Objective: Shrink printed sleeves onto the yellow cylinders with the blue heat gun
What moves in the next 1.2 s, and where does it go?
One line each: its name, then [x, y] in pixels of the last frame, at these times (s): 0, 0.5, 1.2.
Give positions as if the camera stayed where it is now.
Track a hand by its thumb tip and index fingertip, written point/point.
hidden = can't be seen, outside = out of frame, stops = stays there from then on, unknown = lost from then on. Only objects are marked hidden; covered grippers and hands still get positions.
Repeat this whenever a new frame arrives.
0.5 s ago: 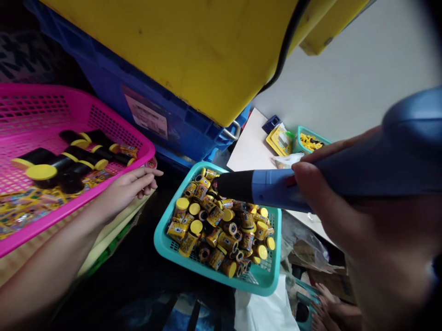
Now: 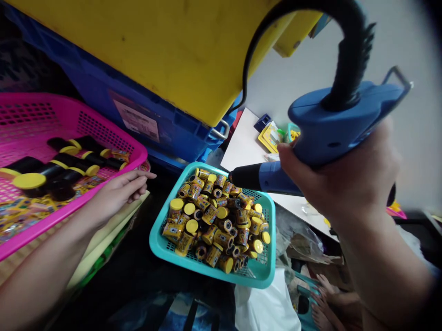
blue heat gun: [318, 138] [318, 136] [306, 142]
right hand: [280, 150]/[319, 123] [279, 143]/[324, 115] [270, 147]/[302, 129]

